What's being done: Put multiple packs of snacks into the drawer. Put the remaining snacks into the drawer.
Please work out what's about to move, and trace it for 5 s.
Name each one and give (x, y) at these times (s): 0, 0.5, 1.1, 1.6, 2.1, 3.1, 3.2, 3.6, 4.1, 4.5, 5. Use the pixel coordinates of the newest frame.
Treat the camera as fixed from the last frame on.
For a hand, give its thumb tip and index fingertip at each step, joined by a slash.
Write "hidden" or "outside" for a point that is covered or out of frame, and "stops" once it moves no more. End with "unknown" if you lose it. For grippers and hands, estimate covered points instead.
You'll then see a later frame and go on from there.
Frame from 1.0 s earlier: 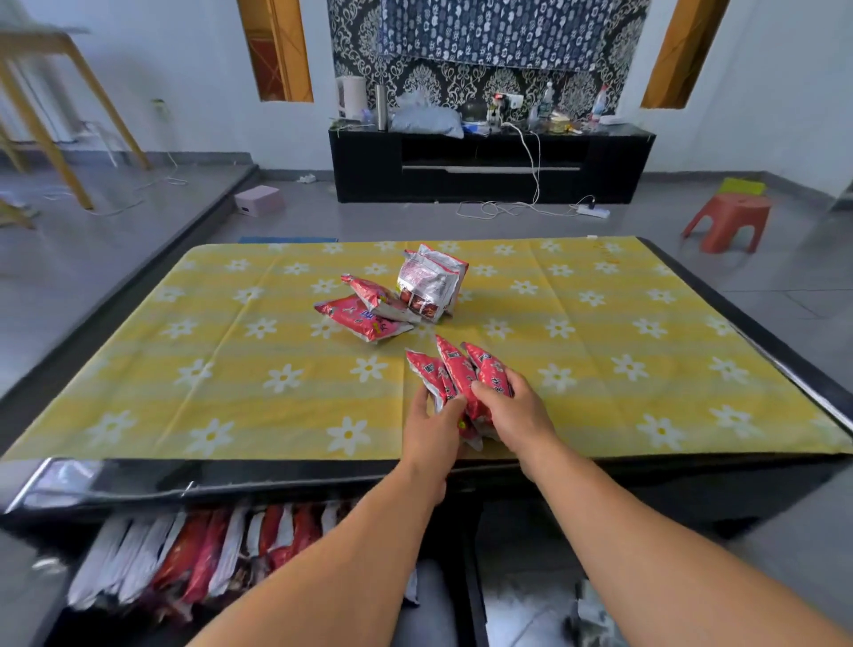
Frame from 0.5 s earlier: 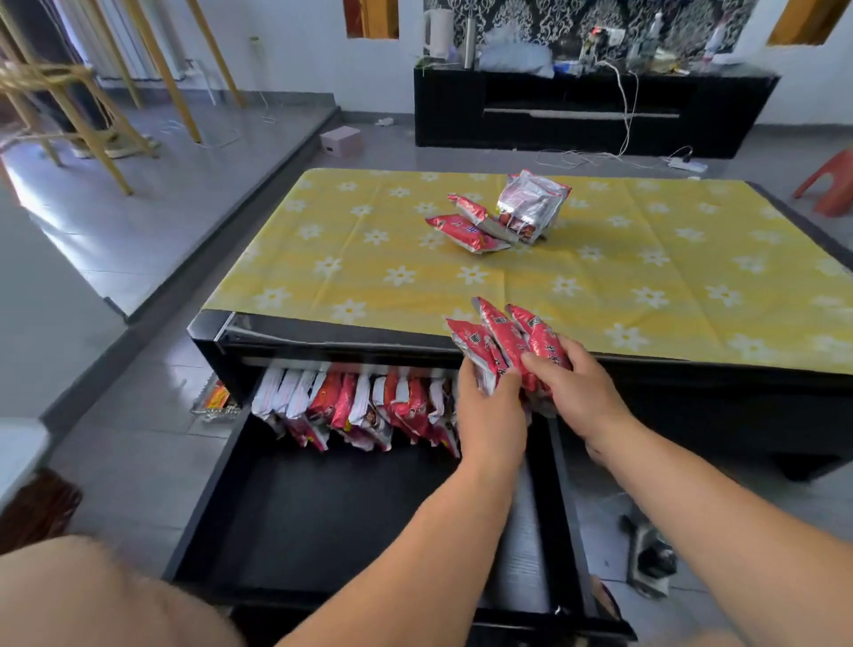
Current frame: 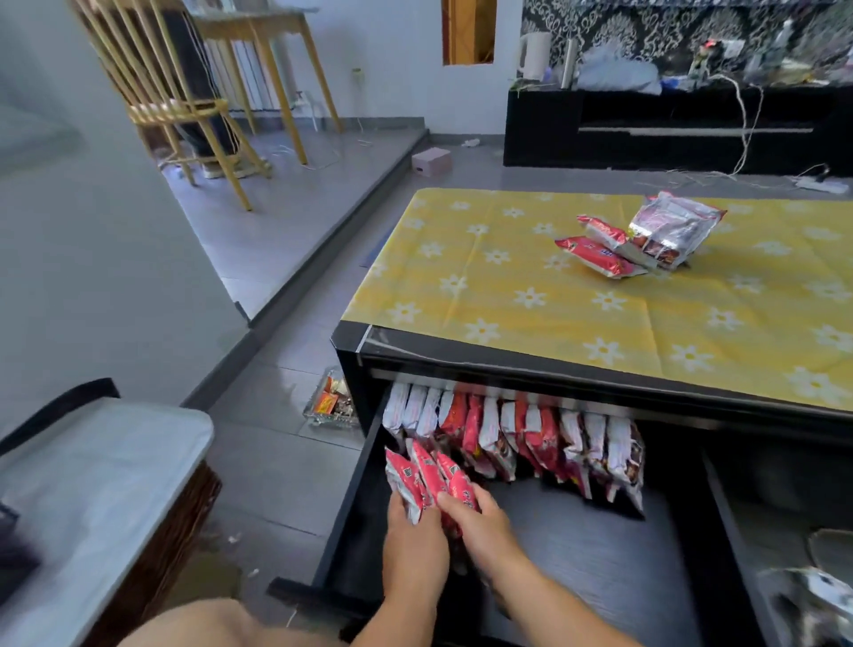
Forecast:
bunch of three red snack packs: (431, 483) (413, 461) (419, 460) (415, 456) (404, 464) stops
bunch of four red and silver snack packs: (640, 240) (640, 240) (640, 240) (640, 240) (640, 240) (640, 240) (633, 237) (628, 239) (610, 252) (598, 318) (524, 420)
left hand: (436, 496)/(426, 478) (392, 469)/(400, 464) (408, 457)/(405, 430) (405, 458)/(403, 442) (520, 397)/(516, 376) (601, 233)/(598, 262) (603, 231)/(597, 260) (621, 213)/(592, 242) (619, 252)/(592, 254) (611, 326)/(570, 318) (518, 458)/(506, 432)
right hand: (433, 498)/(439, 485) (404, 482)/(433, 464) (413, 486)/(428, 461) (415, 476)/(426, 458) (522, 454)/(518, 437) (722, 195)/(714, 221) (723, 192)/(723, 217) (692, 186)/(660, 214) (657, 208)/(641, 225) (661, 281)/(640, 285) (581, 425)/(579, 404)

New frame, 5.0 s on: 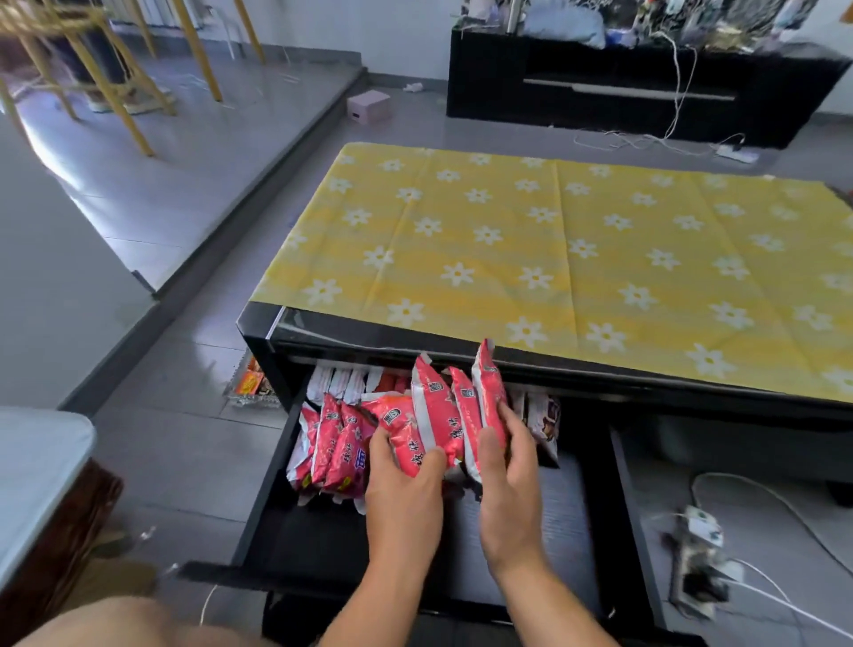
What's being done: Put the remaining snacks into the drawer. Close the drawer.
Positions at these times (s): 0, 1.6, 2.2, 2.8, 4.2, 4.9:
bunch of four red and silver snack packs: (441, 416) (401, 457) (402, 457) hidden hidden hidden
left hand: (434, 456)/(422, 430) (402, 484)/(407, 455) (405, 481)/(409, 438) unknown
right hand: (488, 435)/(495, 399) (415, 493)/(432, 452) (411, 500)/(418, 455) unknown

